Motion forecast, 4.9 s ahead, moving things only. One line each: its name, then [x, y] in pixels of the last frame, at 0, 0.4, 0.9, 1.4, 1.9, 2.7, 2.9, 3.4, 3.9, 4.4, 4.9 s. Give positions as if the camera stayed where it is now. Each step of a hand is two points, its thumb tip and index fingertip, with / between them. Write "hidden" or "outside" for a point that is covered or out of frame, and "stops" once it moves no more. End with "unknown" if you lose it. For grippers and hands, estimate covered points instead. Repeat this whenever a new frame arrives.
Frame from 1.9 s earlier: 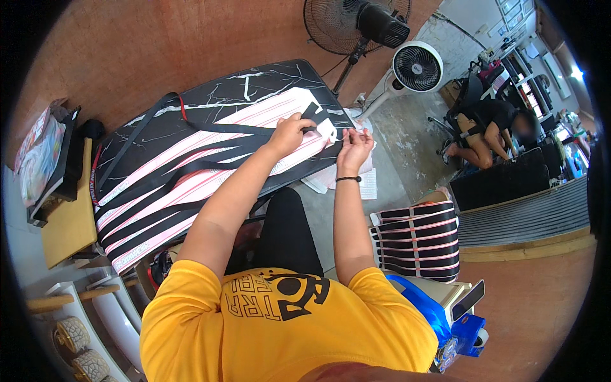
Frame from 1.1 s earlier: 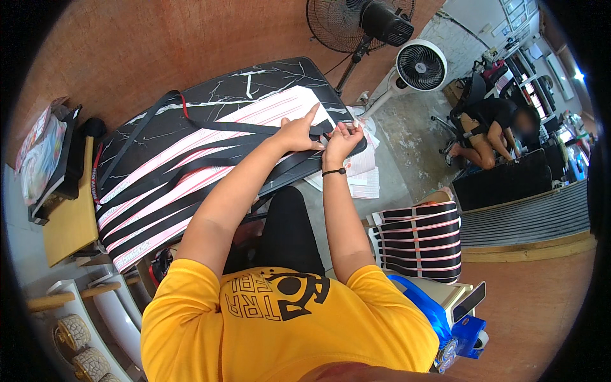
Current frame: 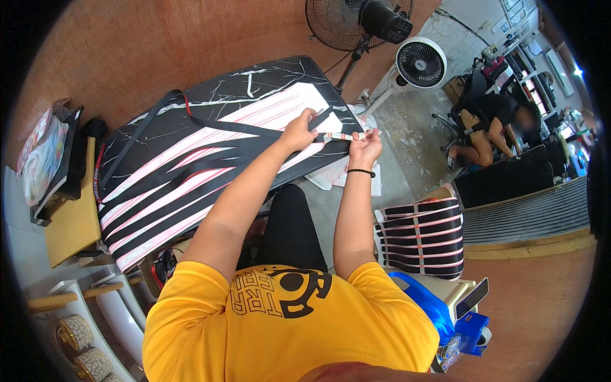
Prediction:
bunch of black and red lanyard straps: [210, 161] [207, 162] [207, 165] [206, 166] [207, 165] [206, 169] [207, 170] [222, 146] [41, 161] hidden outside
pink printed transfer paper sheet: [220, 172] [220, 172] [220, 172] [220, 172] [220, 172] [221, 170] [223, 168] [249, 159] [254, 139] [263, 135] [232, 141]
strip of masking tape: [341, 137] [338, 137] [336, 140] [341, 146] [341, 136] [295, 163] [284, 170] [263, 183] stops
left hand: [317, 133]/[314, 114] [314, 128]/[308, 113] [311, 123]/[305, 110] [306, 121]/[302, 109] [302, 113]/[290, 101] [298, 113]/[286, 102] [297, 112]/[285, 102] [209, 21]/[214, 23] unknown
right hand: [377, 130]/[375, 130] [380, 132]/[376, 131] [381, 128]/[376, 132] [386, 132]/[383, 135] [356, 117]/[358, 105] [321, 123]/[333, 102] [322, 125]/[345, 119] [360, 113]/[369, 102] [433, 22]/[437, 24] outside [142, 228]/[147, 198]

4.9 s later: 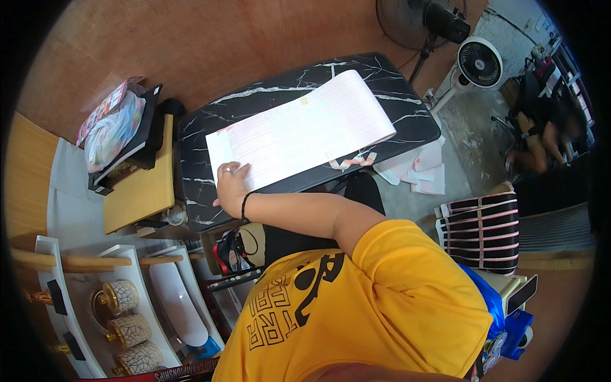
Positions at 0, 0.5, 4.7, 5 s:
bunch of black and red lanyard straps: [186, 371] [119, 301] hidden [514, 348]
pink printed transfer paper sheet: [310, 129] [312, 132] [415, 156] [415, 156]

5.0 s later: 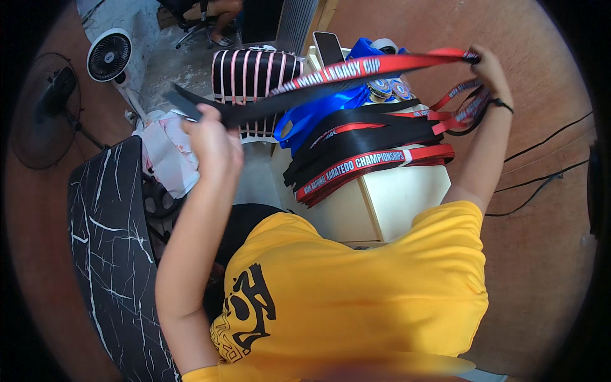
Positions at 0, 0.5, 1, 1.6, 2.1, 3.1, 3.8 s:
bunch of black and red lanyard straps: [391, 65] [406, 103] [382, 128] [379, 130] [299, 163] stops
pink sheet with taped black straps: [255, 78] [255, 78] [255, 78] [255, 78] [255, 78] [253, 77] [182, 100]
left hand: [205, 102]/[190, 105] [256, 124]/[240, 115] [252, 149]/[243, 151] [276, 175]/[267, 175] [254, 195]/[248, 187] [279, 324]/[269, 321] [239, 328]/[211, 316]
right hand: [476, 65]/[469, 53] [492, 74]/[494, 73] [446, 131]/[439, 123] [450, 130]/[444, 127] [246, 82]/[243, 80] [229, 119]/[231, 118] [183, 81]/[179, 80]

